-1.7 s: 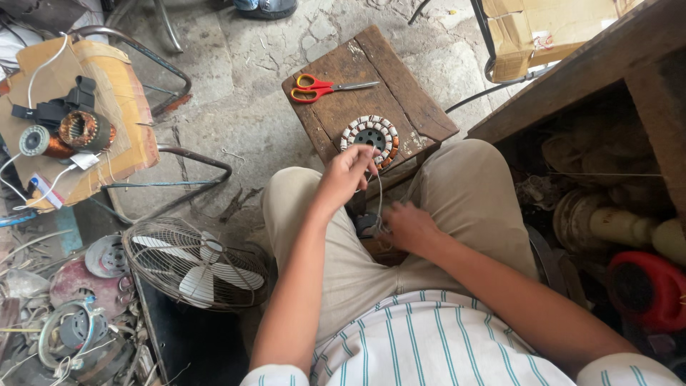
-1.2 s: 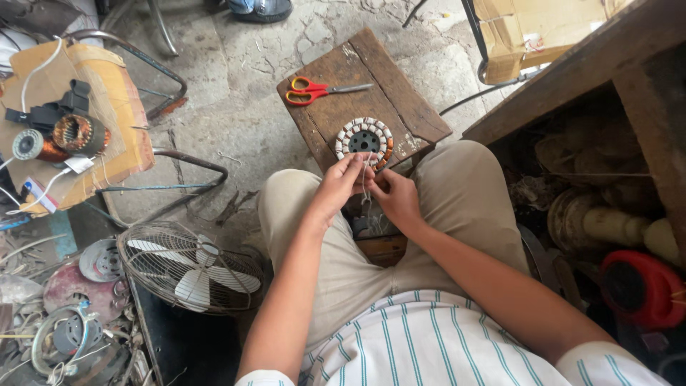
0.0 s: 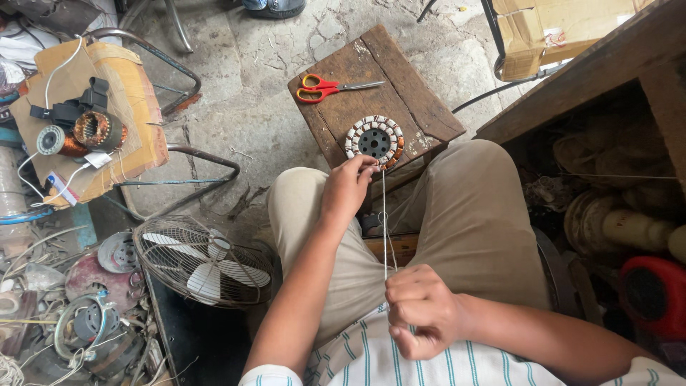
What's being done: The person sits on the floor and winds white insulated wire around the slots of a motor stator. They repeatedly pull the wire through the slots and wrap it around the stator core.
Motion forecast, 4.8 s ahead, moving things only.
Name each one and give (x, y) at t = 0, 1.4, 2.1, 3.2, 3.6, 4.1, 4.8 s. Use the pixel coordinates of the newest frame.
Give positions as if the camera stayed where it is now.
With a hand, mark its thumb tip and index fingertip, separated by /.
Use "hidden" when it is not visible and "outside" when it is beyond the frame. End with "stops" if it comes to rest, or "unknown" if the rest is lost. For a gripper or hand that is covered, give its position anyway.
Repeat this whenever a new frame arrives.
white insulated wire: (385, 231) (391, 232) (387, 213) (331, 190) (370, 183) (324, 196) (299, 181)
left hand: (371, 168)/(373, 160) (379, 166)/(375, 164) (333, 236)/(346, 246) (281, 217)/(269, 201) (341, 203)/(347, 200) (244, 195)/(247, 183) (212, 186)/(210, 187)
right hand: (393, 324)/(413, 322) (413, 340)/(428, 338) (471, 186)/(472, 207) (436, 149)/(420, 158) (445, 145)/(436, 160) (419, 159)/(416, 177) (416, 161)/(413, 179)

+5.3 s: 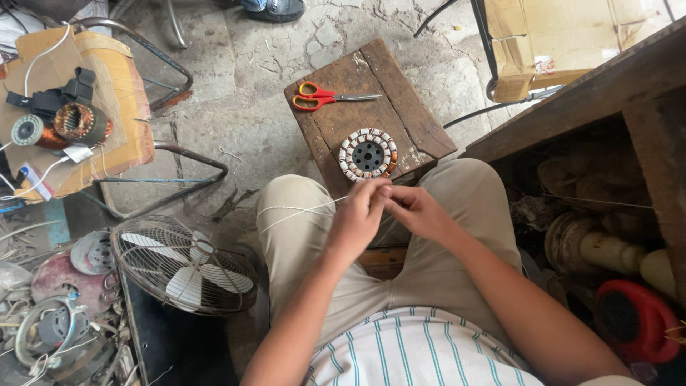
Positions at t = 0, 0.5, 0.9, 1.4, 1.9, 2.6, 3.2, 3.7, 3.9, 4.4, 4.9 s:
white insulated wire: (305, 210) (302, 212) (296, 213) stops
left hand: (387, 189)/(383, 182) (378, 196)/(375, 203) (366, 188)/(370, 197) (369, 185)/(371, 194) (369, 185)/(373, 192) (363, 178)/(355, 181) (358, 176)/(353, 181) (360, 178)/(355, 182) (362, 177)/(357, 181) (362, 177)/(360, 179) (362, 177)/(365, 176)
right hand: (382, 201)/(375, 202) (384, 201)/(387, 196) (390, 181)/(400, 180) (395, 173)/(415, 187) (387, 176)/(386, 160) (384, 172)/(382, 165) (383, 175)/(381, 169) (380, 178)/(378, 172) (378, 175)/(377, 171) (377, 185)/(373, 173) (376, 180)/(374, 170)

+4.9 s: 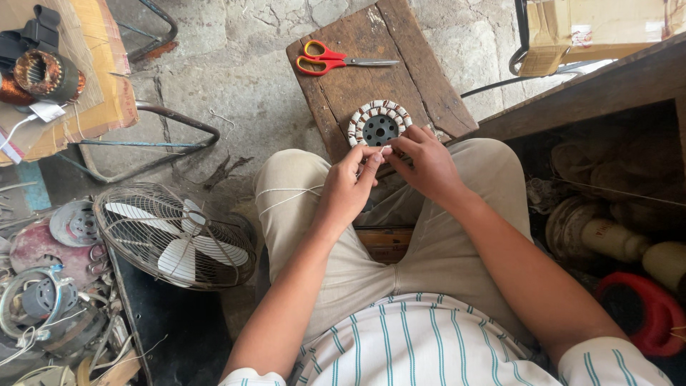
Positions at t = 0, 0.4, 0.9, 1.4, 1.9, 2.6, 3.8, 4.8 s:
left hand: (379, 157)/(382, 156) (377, 156)/(381, 149) (383, 138)/(386, 137) (387, 143)/(388, 141) (386, 147)/(378, 157) (385, 162)/(385, 156) (381, 164)/(389, 155) (380, 161)/(389, 150)
right hand: (391, 160)/(389, 149) (388, 159)/(391, 151) (396, 165)/(398, 158) (387, 176)/(394, 163) (394, 215)/(390, 202) (386, 169)/(391, 166) (382, 172)/(383, 173) (389, 178)/(394, 175)

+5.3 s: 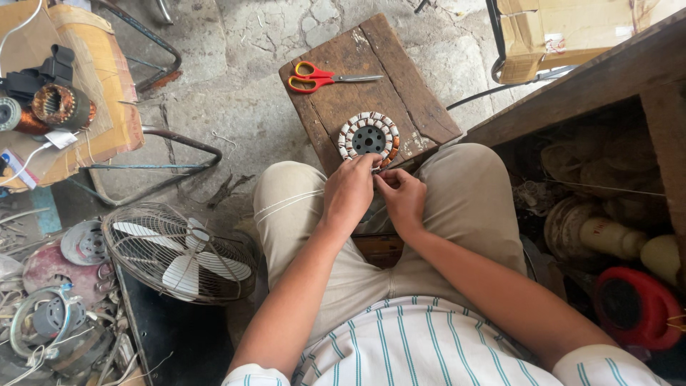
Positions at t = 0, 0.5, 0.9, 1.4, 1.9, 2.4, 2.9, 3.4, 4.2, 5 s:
left hand: (369, 171)/(378, 157) (369, 170)/(376, 160) (368, 168)/(369, 160) (376, 179)/(364, 165) (366, 168)/(369, 156) (369, 168)/(361, 167) (379, 153)/(374, 152) (380, 161)/(373, 159) (373, 186)/(370, 181) (376, 184)/(371, 170)
right hand: (377, 176)/(381, 176) (373, 185)/(376, 187) (393, 266)/(393, 262) (391, 253)/(387, 246) (374, 183)/(381, 177) (378, 179)/(388, 180) (377, 181)/(382, 185) (374, 189)/(380, 192) (383, 188)/(387, 181) (375, 229)/(376, 226)

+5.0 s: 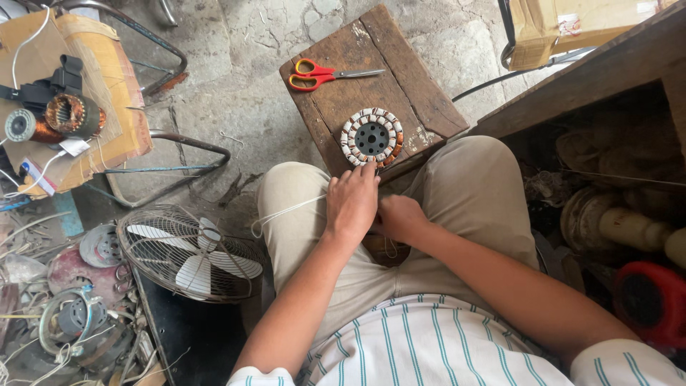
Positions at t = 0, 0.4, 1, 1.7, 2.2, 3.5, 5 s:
white insulated wire: (302, 204) (294, 197) (295, 196) (304, 199) (306, 198) (318, 195) (382, 216)
left hand: (378, 178)/(372, 164) (376, 175)/(373, 174) (380, 175)/(380, 167) (384, 175)/(381, 166) (382, 176)/(379, 157) (378, 163)/(386, 156) (373, 152)/(383, 153)
right hand: (380, 223)/(382, 220) (390, 198)/(397, 196) (380, 173)/(381, 176) (391, 186)/(394, 183) (384, 174)/(384, 175) (378, 204)/(387, 203) (371, 199)/(375, 197)

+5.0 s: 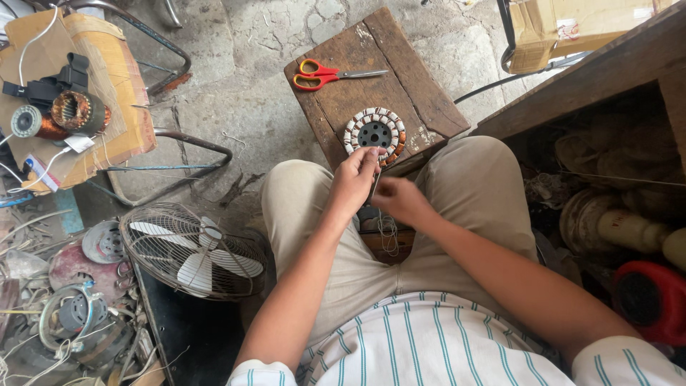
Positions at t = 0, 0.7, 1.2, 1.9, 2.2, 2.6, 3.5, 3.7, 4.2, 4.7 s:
white insulated wire: (383, 214) (384, 214) (382, 215) (383, 172) (385, 169) (383, 201) (379, 199) (378, 201) (377, 200) (395, 219)
left hand: (374, 151)/(385, 152) (375, 153)/(386, 154) (377, 152)/(390, 153) (418, 208)/(393, 174) (409, 196)/(388, 170) (391, 166)/(388, 157) (378, 164)/(378, 157) (383, 169)/(376, 158) (383, 163)/(380, 157) (381, 196)/(390, 188)
right hand: (372, 199)/(376, 197) (382, 174)/(390, 169) (380, 184)/(383, 184) (391, 220)/(392, 212) (387, 235)/(383, 225) (379, 241)/(390, 236) (391, 242)/(395, 238) (388, 238)/(392, 235) (384, 238)/(387, 240) (407, 209)/(410, 211)

